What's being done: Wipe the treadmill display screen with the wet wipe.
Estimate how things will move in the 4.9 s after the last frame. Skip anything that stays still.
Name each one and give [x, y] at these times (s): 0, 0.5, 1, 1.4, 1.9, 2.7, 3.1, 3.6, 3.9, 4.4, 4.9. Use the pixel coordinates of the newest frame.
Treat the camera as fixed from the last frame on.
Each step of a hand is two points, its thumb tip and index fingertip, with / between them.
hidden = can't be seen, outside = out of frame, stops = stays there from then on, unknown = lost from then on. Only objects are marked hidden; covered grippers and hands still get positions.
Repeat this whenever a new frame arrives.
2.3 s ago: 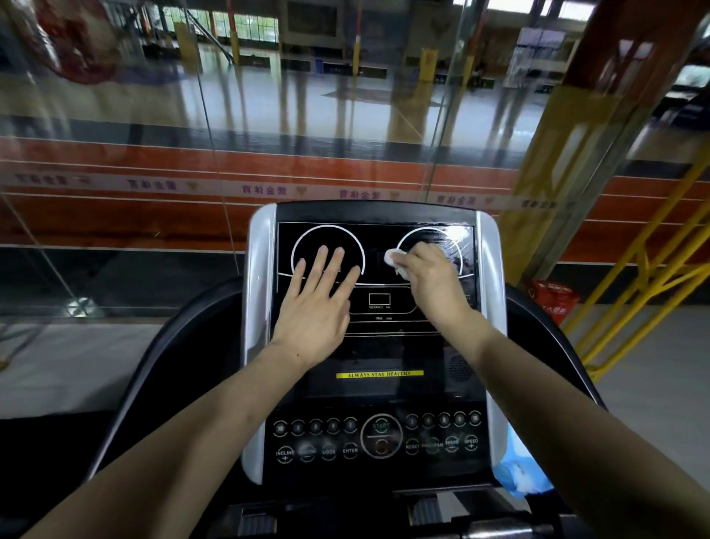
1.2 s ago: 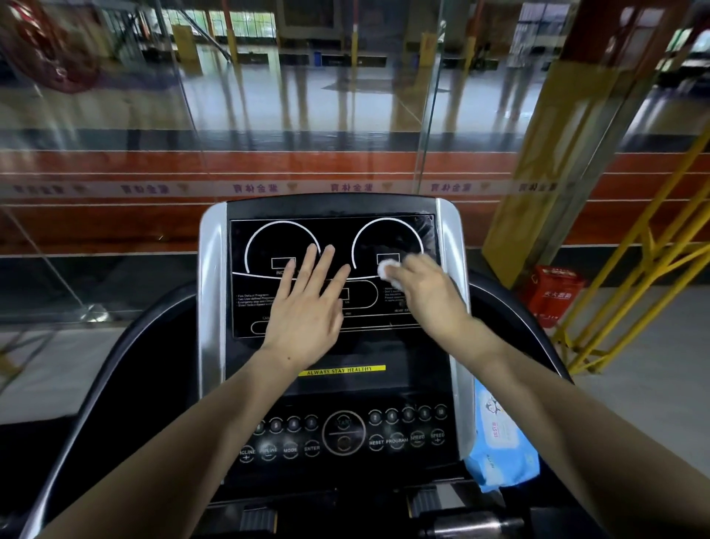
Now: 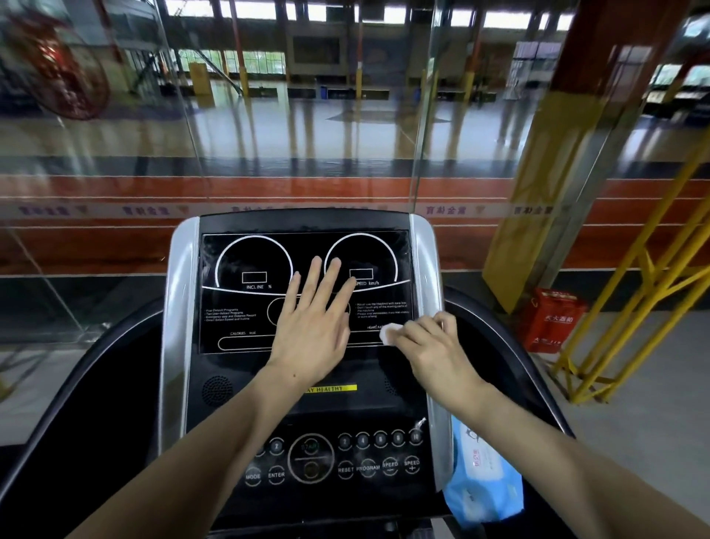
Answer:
white wet wipe: [389, 333] [392, 266] [381, 247] [364, 333] [395, 317] [357, 329] [387, 329] [281, 335] [205, 340] [205, 321] [334, 303]
left hand: [343, 314]/[347, 275] [345, 306]/[347, 269] [331, 310]/[332, 275] [315, 324]/[317, 287] [317, 338]/[323, 301] [278, 359]/[284, 320] [257, 362]/[264, 323] [204, 367]/[203, 326] [164, 378]/[170, 331] [180, 375]/[182, 330] [262, 353]/[264, 311]
right hand: [412, 345]/[393, 335] [409, 276]/[399, 271] [396, 263]/[383, 257] [380, 338]/[366, 333] [407, 324]/[402, 317] [365, 338]/[362, 330] [399, 339]/[394, 334] [288, 339]/[287, 335] [214, 344]/[211, 340] [213, 321]/[216, 324] [342, 302]/[340, 301]

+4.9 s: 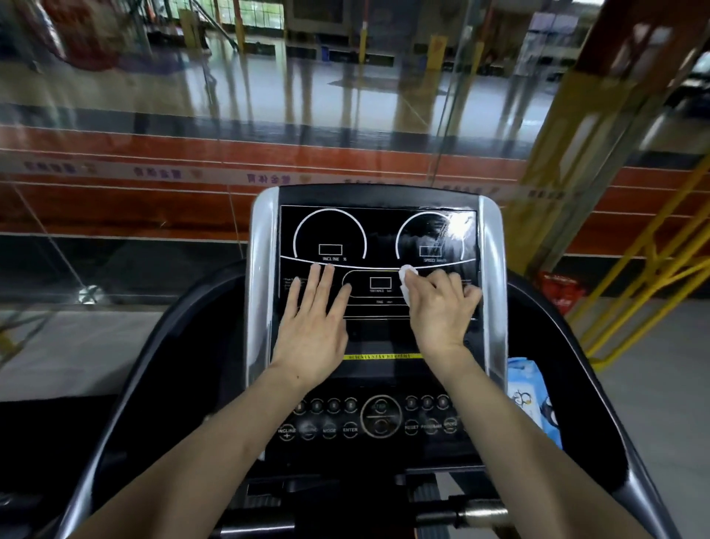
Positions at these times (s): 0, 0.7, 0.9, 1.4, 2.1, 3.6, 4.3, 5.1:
white wet wipe: [406, 278] [466, 295] [464, 269] [355, 260] [320, 241] [392, 219] [366, 236] [410, 391]
left hand: [342, 320]/[342, 282] [388, 319]/[393, 282] [380, 312]/[385, 275] [301, 309]/[298, 271] [290, 304]/[284, 265] [354, 273]/[353, 238] [340, 282]/[339, 245] [399, 386]/[395, 371]
right hand: [416, 277]/[412, 276] [483, 300]/[476, 301] [477, 280]/[470, 277] [362, 266]/[361, 259] [327, 245]/[325, 247] [401, 223]/[396, 219] [370, 247]/[367, 237] [418, 387]/[417, 374]

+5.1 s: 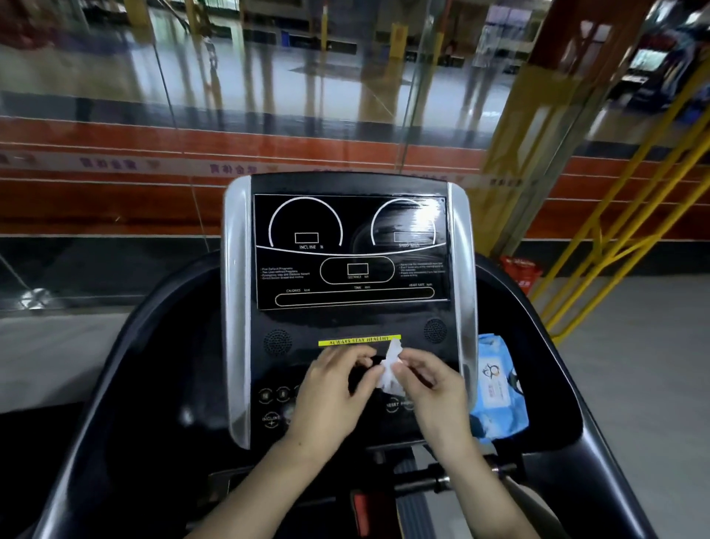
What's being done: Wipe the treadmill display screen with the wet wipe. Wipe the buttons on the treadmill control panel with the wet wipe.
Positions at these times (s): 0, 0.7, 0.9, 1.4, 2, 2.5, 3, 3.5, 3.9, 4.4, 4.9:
white wet wipe: [390, 370] [430, 414] [432, 416] [462, 425] [468, 430] [451, 409] [444, 422] [465, 434] [461, 417] [446, 380] [447, 390]
left hand: [380, 366]/[375, 353] [395, 411]/[403, 405] [382, 415]/[387, 411] [446, 419]/[429, 399] [429, 409]/[441, 423] [418, 399]/[424, 402] [429, 408]/[434, 412] [464, 424]/[462, 420] [470, 444]/[467, 422] [433, 433]/[424, 403] [416, 434]/[406, 391]
right hand: [397, 367]/[396, 354] [455, 397]/[452, 387] [471, 393]/[466, 393] [476, 385]/[475, 396] [479, 383]/[484, 373] [462, 425]/[459, 400] [453, 410]/[454, 413] [466, 410]/[463, 426] [467, 413]/[453, 414] [447, 407]/[442, 383] [441, 434]/[440, 391]

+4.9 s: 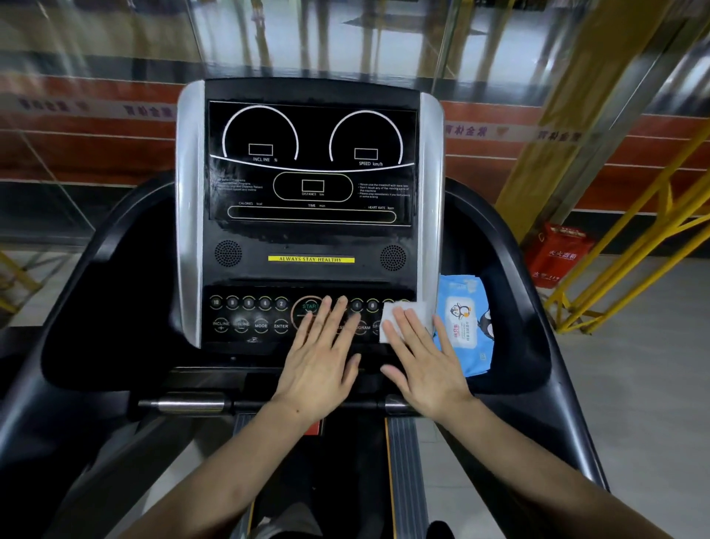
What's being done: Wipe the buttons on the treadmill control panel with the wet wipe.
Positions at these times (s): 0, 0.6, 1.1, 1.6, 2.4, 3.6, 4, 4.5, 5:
white wet wipe: [402, 319] [389, 307] [377, 301] [365, 309] [342, 299] [295, 298] [279, 316] [264, 298] [246, 302]
left hand: [354, 353]/[351, 312] [346, 368]/[339, 325] [337, 371]/[329, 328] [325, 372]/[315, 328] [289, 364]/[282, 323] [236, 351]/[231, 310] [220, 346]/[210, 302] [209, 344]/[199, 300] [196, 348]/[184, 304]
right hand: [388, 361]/[395, 320] [377, 347]/[382, 305] [365, 336]/[369, 299] [354, 347]/[356, 309] [330, 333]/[334, 295] [279, 333]/[287, 299] [264, 350]/[272, 313] [247, 332]/[259, 297] [225, 339]/[239, 302]

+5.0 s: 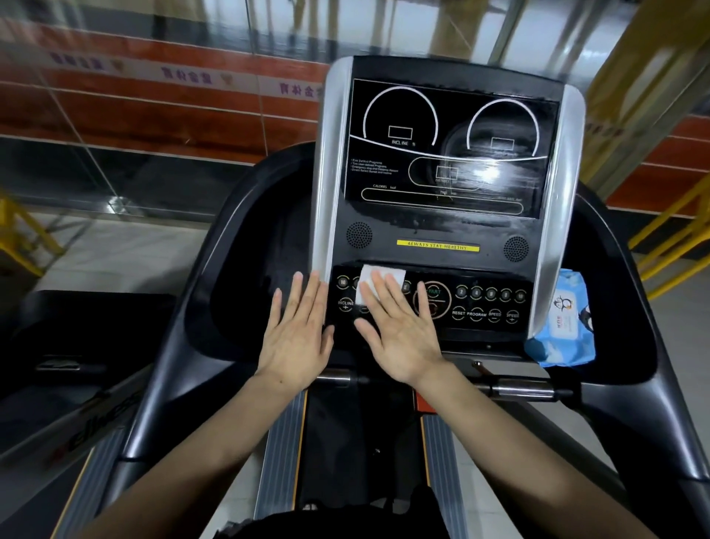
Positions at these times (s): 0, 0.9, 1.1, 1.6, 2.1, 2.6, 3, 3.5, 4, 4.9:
white wet wipe: [378, 283] [345, 304] [345, 288] [361, 285] [370, 278] [396, 280] [395, 282] [483, 289] [523, 299] [384, 278]
left hand: [329, 325]/[317, 282] [311, 323]/[310, 282] [309, 322]/[310, 281] [307, 324]/[310, 280] [304, 322]/[310, 279] [309, 322]/[312, 279] [344, 319]/[347, 277] [422, 314]/[430, 270] [464, 318]/[466, 277] [327, 326]/[321, 281]
right hand: [362, 318]/[368, 284] [335, 342]/[336, 306] [338, 322]/[335, 289] [343, 316]/[352, 283] [349, 307]/[360, 273] [374, 307]/[386, 273] [380, 311]/[389, 277] [467, 312]/[478, 279] [502, 326]/[517, 294] [370, 310]/[373, 276]

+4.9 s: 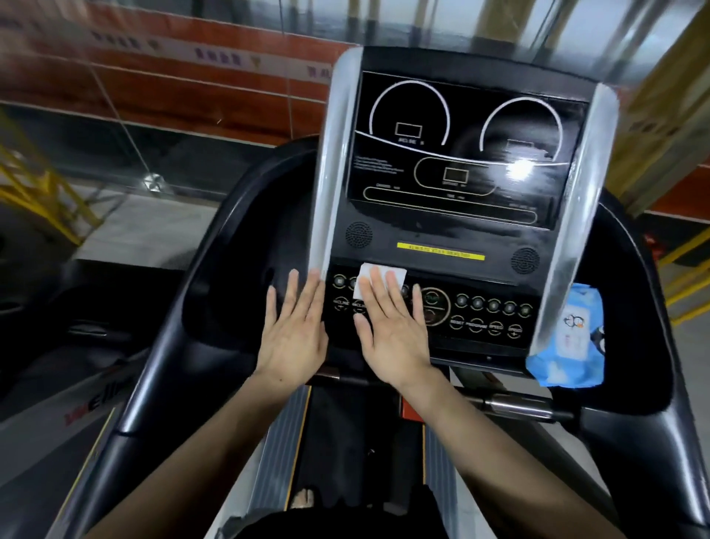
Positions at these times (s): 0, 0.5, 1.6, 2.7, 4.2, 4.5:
white wet wipe: [379, 281] [349, 292] [526, 322] [334, 292] [524, 345] [505, 342]
left hand: [319, 324]/[316, 279] [313, 332]/[317, 285] [464, 367]/[471, 322] [294, 346]/[293, 301] [464, 379]/[465, 335] [455, 385]/[454, 340]
right hand: [362, 313]/[370, 278] [344, 327]/[344, 291] [509, 354]/[522, 319] [328, 330]/[325, 296] [524, 380]/[518, 345] [519, 366]/[508, 347]

